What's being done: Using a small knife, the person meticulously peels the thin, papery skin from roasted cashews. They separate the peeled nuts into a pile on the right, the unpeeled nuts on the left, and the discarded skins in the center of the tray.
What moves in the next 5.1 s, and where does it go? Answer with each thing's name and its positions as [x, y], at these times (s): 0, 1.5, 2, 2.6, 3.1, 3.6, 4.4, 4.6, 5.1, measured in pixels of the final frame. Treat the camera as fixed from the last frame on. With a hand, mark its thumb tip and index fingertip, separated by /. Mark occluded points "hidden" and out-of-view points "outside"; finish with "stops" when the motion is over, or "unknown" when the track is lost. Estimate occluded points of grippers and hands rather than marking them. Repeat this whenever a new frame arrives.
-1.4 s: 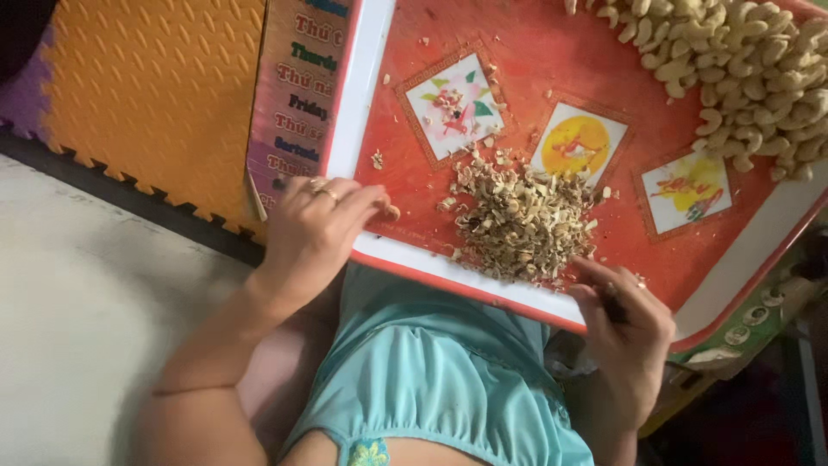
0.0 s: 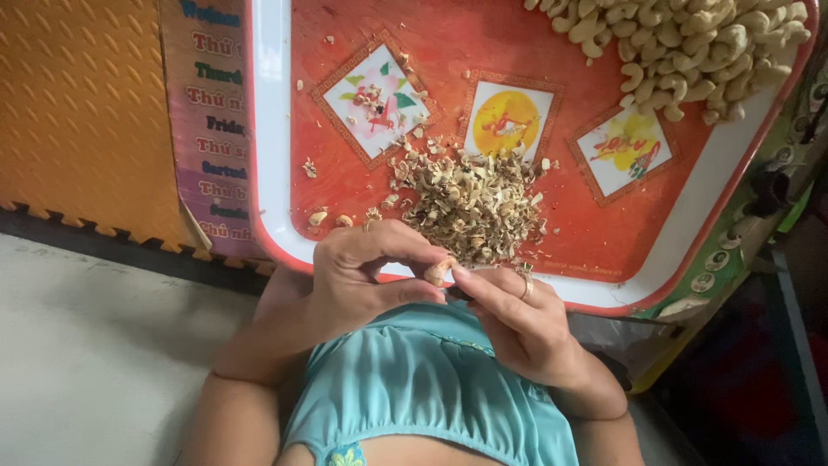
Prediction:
small black-handled knife: [458, 293] [479, 286] [487, 278] [475, 280] [475, 272] [498, 250] [475, 286] stops
plump cashew: [439, 271] [464, 268] [455, 265] [464, 269] [467, 258] [453, 256] [453, 267] stops
left hand: [443, 303]/[442, 258] [456, 301]/[455, 292] [446, 286]/[441, 268] [451, 288]/[457, 285] [463, 280]/[455, 262] [447, 269]/[445, 252] [443, 279]/[445, 259] [441, 275]/[445, 253] [446, 290]/[444, 262]
right hand: [472, 306]/[454, 279] [489, 303]/[477, 275] [495, 302]/[497, 252] [483, 300]/[468, 258] [478, 291]/[466, 247] [509, 269]/[503, 217] [483, 302]/[472, 264] stops

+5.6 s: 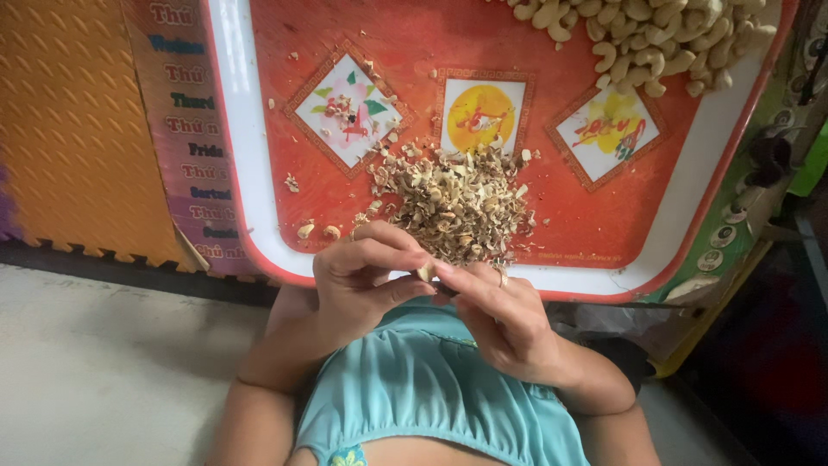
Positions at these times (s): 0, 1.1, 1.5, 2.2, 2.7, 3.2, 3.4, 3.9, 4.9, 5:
small black-handled knife: [442, 287] [459, 297] [462, 295] [462, 281] [453, 286] [450, 288] [459, 279] [479, 260] [519, 256] [517, 258]
left hand: [431, 295]/[424, 265] [432, 286]/[426, 247] [431, 283]/[430, 248] [437, 293]/[429, 263] [433, 289]/[417, 270] [435, 290]/[416, 276] [440, 292]/[421, 283] [411, 276]/[417, 255] unknown
right hand: [458, 303]/[435, 276] [482, 307]/[453, 280] [479, 306]/[450, 254] [476, 300]/[458, 258] [469, 304]/[451, 269] [462, 293]/[442, 271] [462, 293]/[445, 273] [493, 276]/[468, 236] [526, 274]/[523, 225] [526, 275]/[522, 226]

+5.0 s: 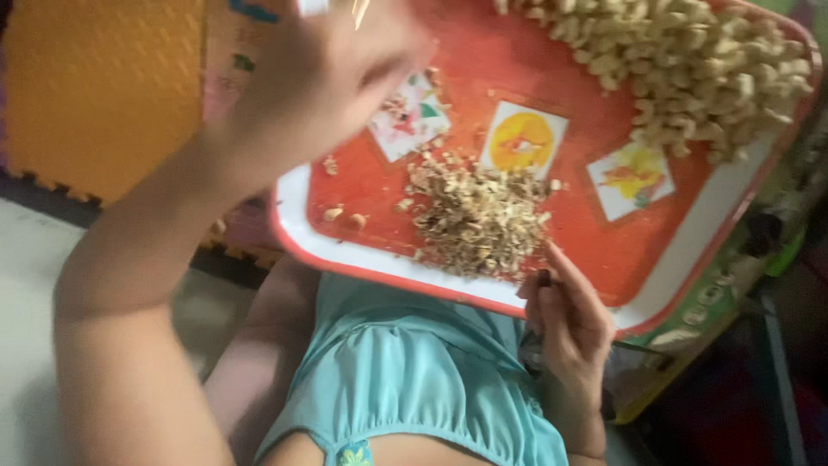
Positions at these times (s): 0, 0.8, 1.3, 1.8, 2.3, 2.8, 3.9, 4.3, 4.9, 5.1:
small black-handled knife: [542, 277] [468, 287] [471, 294] [530, 284] [531, 284] [474, 297] [471, 297] [481, 281] [485, 273] [499, 276]
small cashew piece: [357, 220] [452, 255] [453, 276] hidden hidden hidden hidden hidden hidden hidden
curved cashew: [333, 212] [333, 212] [333, 212] [333, 212] [365, 220] [460, 275] [459, 281] [470, 266] [475, 256] [465, 260]
left hand: [386, 107]/[363, 112] [445, 264]/[455, 246] [463, 301]/[455, 271] [456, 255]/[464, 236] [365, 233]/[365, 221] [456, 296]/[462, 268] [449, 298]/[454, 285] [462, 279]/[470, 258] [465, 272]/[472, 244] [461, 272]/[466, 246]
right hand: [548, 294]/[552, 248] [471, 302]/[463, 262] [483, 309]/[467, 271] [530, 303]/[529, 254] [532, 301]/[533, 253] [479, 313]/[465, 279] [479, 306]/[466, 281] [490, 298]/[478, 267] [496, 293]/[486, 259] [506, 297]/[495, 259]

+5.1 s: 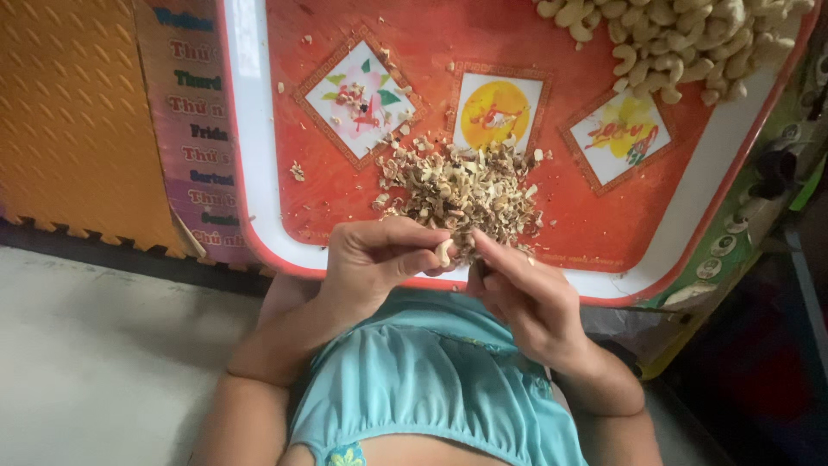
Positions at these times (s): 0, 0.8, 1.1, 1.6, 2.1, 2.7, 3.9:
small black-handled knife: [480, 264] [459, 281] [477, 273] [508, 259] [502, 275] [480, 274] [529, 266]
curved cashew: [444, 251] [445, 273] [446, 263] [459, 249] [479, 264] [470, 267] [463, 251]
left hand: [440, 265]/[442, 237] [443, 293]/[449, 262] [445, 275]/[448, 251] [457, 261]/[458, 238] [475, 286]/[473, 260] [464, 283]/[448, 259] [453, 262]/[469, 244]
right hand: [492, 285]/[472, 248] [476, 300]/[459, 271] [472, 281]/[445, 258] [514, 270]/[497, 232] [513, 292]/[490, 254] [510, 292]/[479, 266] [531, 281]/[520, 240]

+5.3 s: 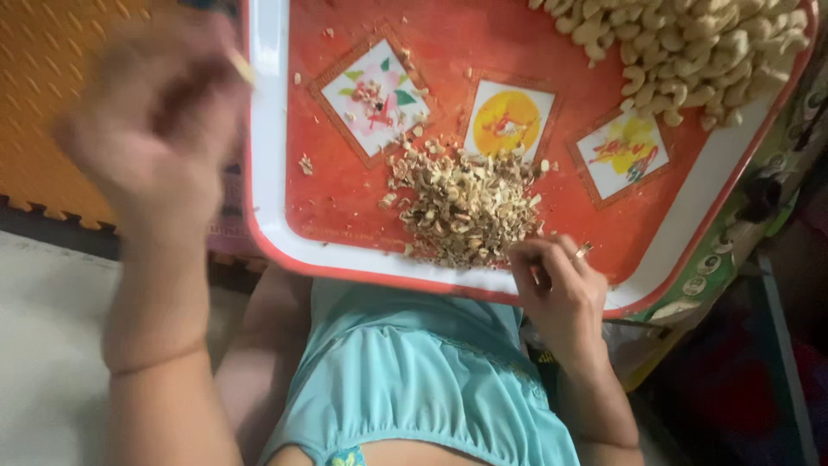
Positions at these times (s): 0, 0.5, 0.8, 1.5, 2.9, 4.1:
small black-handled knife: [538, 273] [621, 234] [633, 226] stops
curved cashew: [241, 66] outside hidden hidden hidden hidden
pile of cashew skins: [466, 205] [466, 205] [466, 205] [471, 220] [462, 223] [468, 228]
left hand: [247, 77]/[249, 76] outside outside [450, 225]/[481, 160] [409, 257]/[429, 189] outside
right hand: [515, 260]/[521, 252] [621, 251]/[623, 216] [621, 235]/[632, 207] [516, 235]/[513, 187] [502, 280]/[489, 204] [438, 1]/outside

